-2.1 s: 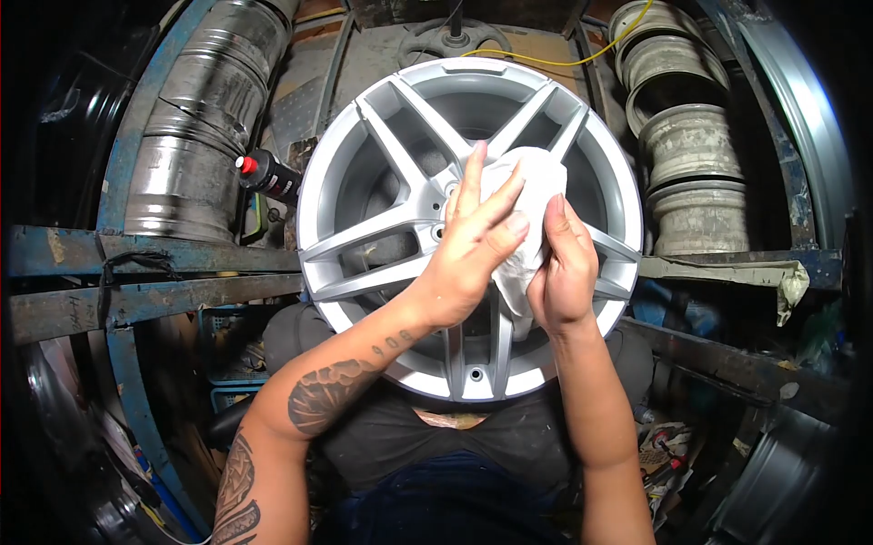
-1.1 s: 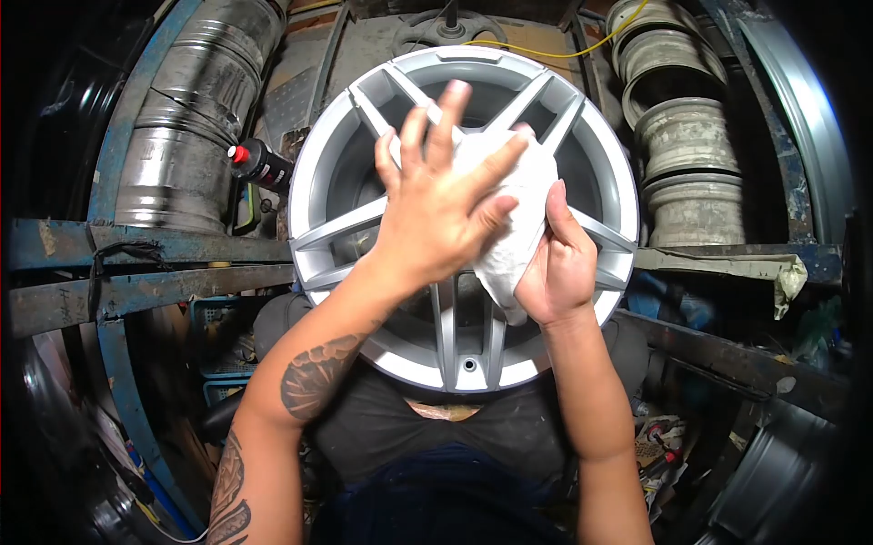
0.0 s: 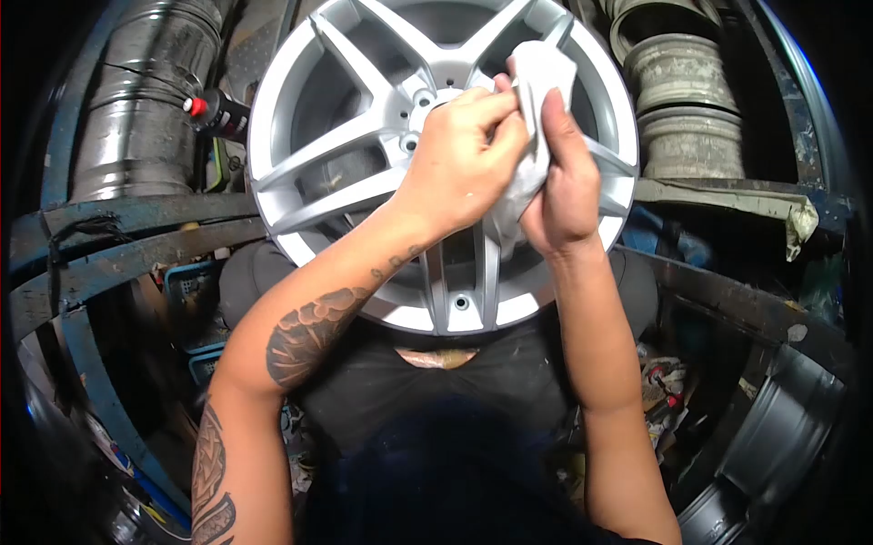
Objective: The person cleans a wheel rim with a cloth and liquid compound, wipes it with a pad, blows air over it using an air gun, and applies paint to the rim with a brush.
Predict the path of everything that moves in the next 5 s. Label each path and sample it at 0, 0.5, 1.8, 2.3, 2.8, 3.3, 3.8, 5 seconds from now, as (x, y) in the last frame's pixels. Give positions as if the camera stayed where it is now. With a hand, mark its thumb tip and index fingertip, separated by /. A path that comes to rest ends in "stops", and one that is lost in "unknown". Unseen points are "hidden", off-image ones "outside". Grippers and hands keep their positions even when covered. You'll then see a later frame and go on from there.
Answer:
white cloth: (532, 136) (519, 272) (512, 282) (508, 280) (520, 280) (514, 283) (502, 277) (507, 273)
left hand: (514, 121)/(518, 122) (478, 66)/(478, 79) (461, 111)/(445, 91) (463, 107)/(446, 90) (458, 104)/(452, 89) (453, 103)/(450, 87) (438, 105)/(435, 95) (506, 141)/(512, 65)
right hand: (560, 96)/(507, 73) (475, 310)/(487, 302) (462, 344)/(471, 319) (460, 352)/(473, 320) (464, 358)/(497, 326) (452, 365)/(472, 329) (453, 357)/(472, 326) (437, 368)/(473, 319)

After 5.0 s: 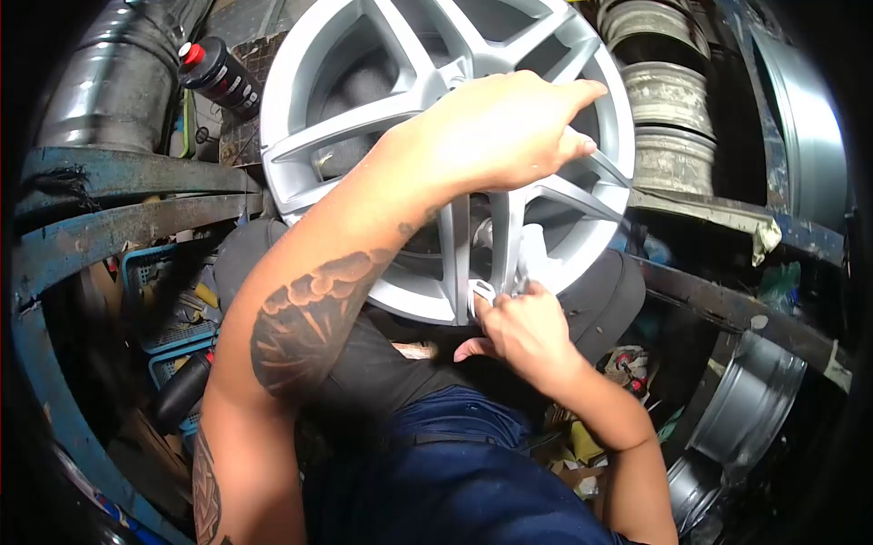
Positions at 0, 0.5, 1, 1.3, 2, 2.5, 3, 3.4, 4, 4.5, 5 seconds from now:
white cloth: (529, 264) (592, 152) (507, 37) (539, 47) (559, 51) (575, 66) (599, 79) (609, 164) (602, 149) (603, 175) (600, 291)
left hand: (585, 149)/(593, 85) (625, 161)/(602, 143) outside outside (528, 18)/outside (506, 31)/(521, 32) (438, 43)/(476, 5) (617, 114)/(609, 76) (617, 146)/(591, 138) (598, 115)/(578, 98) (526, 25)/outside
right hand: (460, 358)/(493, 308) (629, 76)/(589, 56) (621, 89)/(564, 97) (640, 85)/(603, 66) (616, 93)/(591, 83) (659, 82)/(637, 74) (709, 105)/(682, 93) (671, 101)/(626, 110) (637, 115)/(619, 93) (685, 157)/(634, 103) (520, 323)/(510, 280)

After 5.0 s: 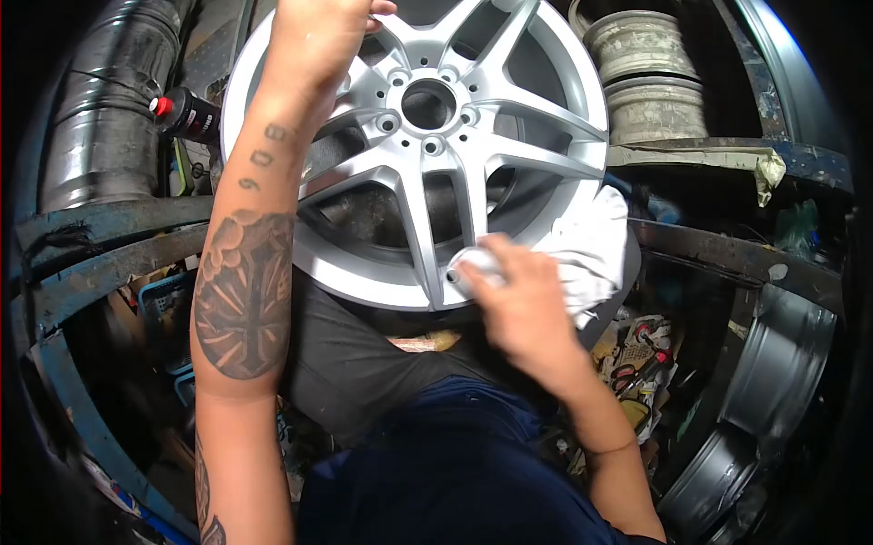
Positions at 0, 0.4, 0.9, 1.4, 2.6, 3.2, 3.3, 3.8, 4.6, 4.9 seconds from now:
white cloth: (576, 256) (519, 234) (509, 242) (491, 241) (499, 251) (492, 253) (496, 254) (552, 276) (489, 258) (469, 252)
left hand: (386, 4)/outside outside outside outside (473, 12)/outside outside outside outside outside outside
right hand: (491, 301)/(472, 258) (456, 326)/(452, 276) (460, 334)/(451, 279) (460, 311)/(457, 274) (422, 312)/(446, 255) (442, 313)/(448, 266) (454, 317)/(450, 277) (602, 270)/(579, 262) (423, 347)/(454, 280) (419, 321)/(453, 262)

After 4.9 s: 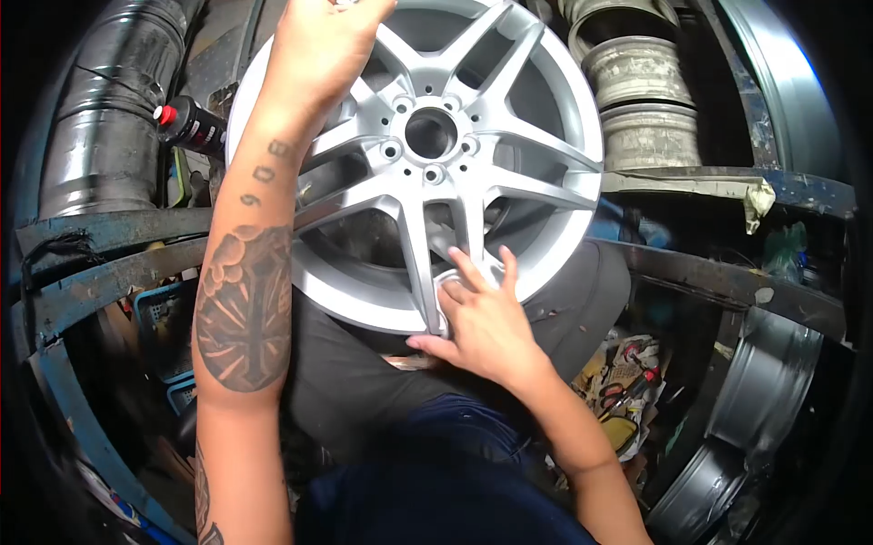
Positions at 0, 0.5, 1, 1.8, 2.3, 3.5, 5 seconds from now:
white cloth: (467, 279) (465, 276) (464, 275) (497, 283) (494, 283) (401, 487) hidden
left hand: outside (393, 12)/outside (402, 9)/outside (397, 7)/outside (402, 15)/outside (435, 449)/(442, 422) (182, 285)/(180, 243)
right hand: (417, 345)/(450, 288) (443, 347)/(449, 288) (447, 346)/(445, 291) (454, 363)/(451, 317) (458, 331)/(453, 303) (481, 422)/(467, 406) (635, 406)/(647, 402)

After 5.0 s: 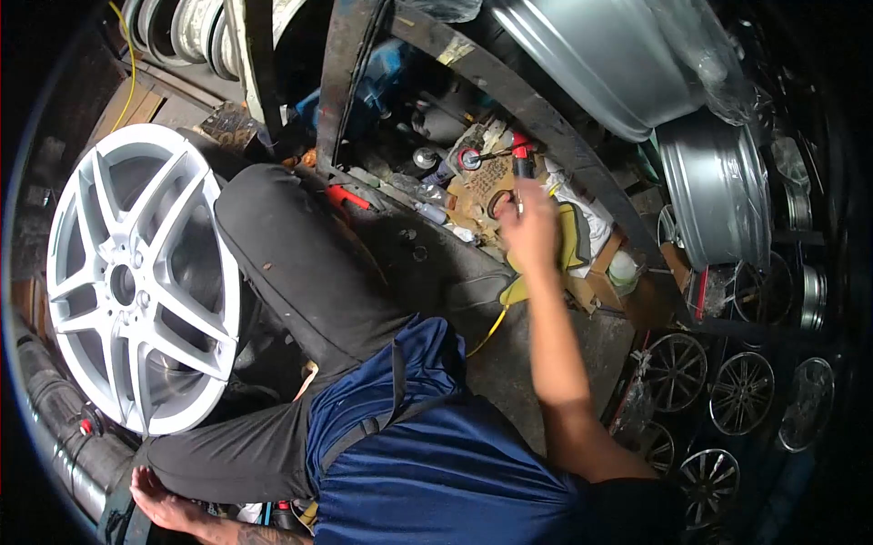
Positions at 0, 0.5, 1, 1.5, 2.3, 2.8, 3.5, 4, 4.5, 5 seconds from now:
yellow and gray microfiber towel: (562, 248) (452, 254) (252, 308) (231, 326) (227, 358) (197, 345) (199, 346) (208, 345) (202, 360) (159, 337)
left hand: (142, 485)/(130, 469) (77, 439)/(79, 421) (64, 331)/(73, 317) (58, 341)/(54, 327) (47, 347)/(61, 328) (55, 340)/(66, 325) (59, 351)/(54, 339) (52, 349)/(46, 335) (47, 351)/(48, 335) unknown
right hand: (510, 203)/(518, 185) (503, 180)/(480, 193) (168, 392)/(172, 328) (207, 389)/(172, 359) (205, 440)/(179, 398) (169, 379)/(146, 342) (148, 331)/(136, 326) (192, 300)/(186, 294) (193, 397)/(193, 385) (122, 370)/(109, 360)

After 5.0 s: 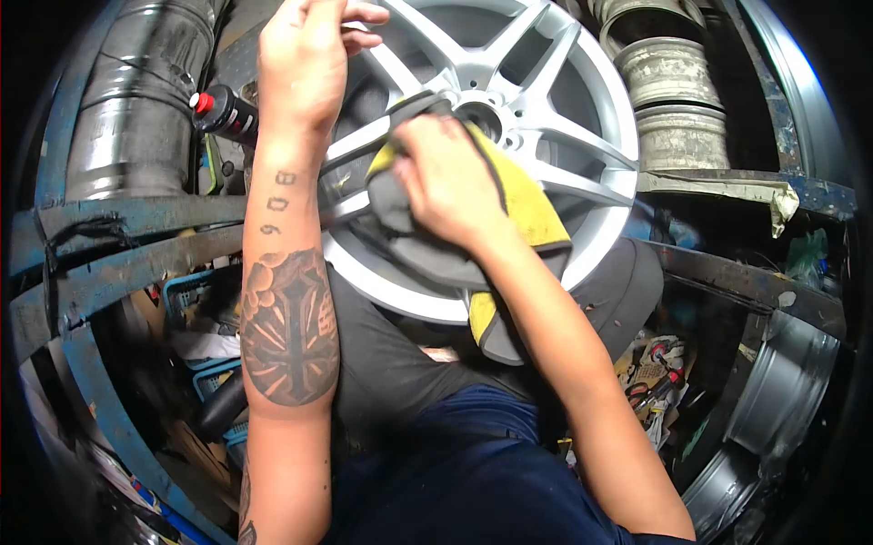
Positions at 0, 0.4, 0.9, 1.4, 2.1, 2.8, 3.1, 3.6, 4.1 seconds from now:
yellow and gray microfiber towel: (471, 218) (471, 219) (455, 189) (438, 152) (386, 117) (399, 134) (436, 137) (656, 281) (611, 171)
left hand: outside outside (588, 276)/(580, 262) (588, 194)/(579, 183) (580, 159)/(571, 150) (579, 134)/(578, 127) (581, 170)/(581, 161) (600, 279)/(600, 234) (568, 333)/(549, 320)
right hand: (398, 174)/(397, 144) (433, 203)/(421, 158) (429, 219)/(424, 160) (436, 119)/(430, 81) (375, 62)/(384, 28) (291, 143)/(322, 127) (421, 154)/(434, 109) (702, 263)/(695, 272) (536, 140)/(562, 179)

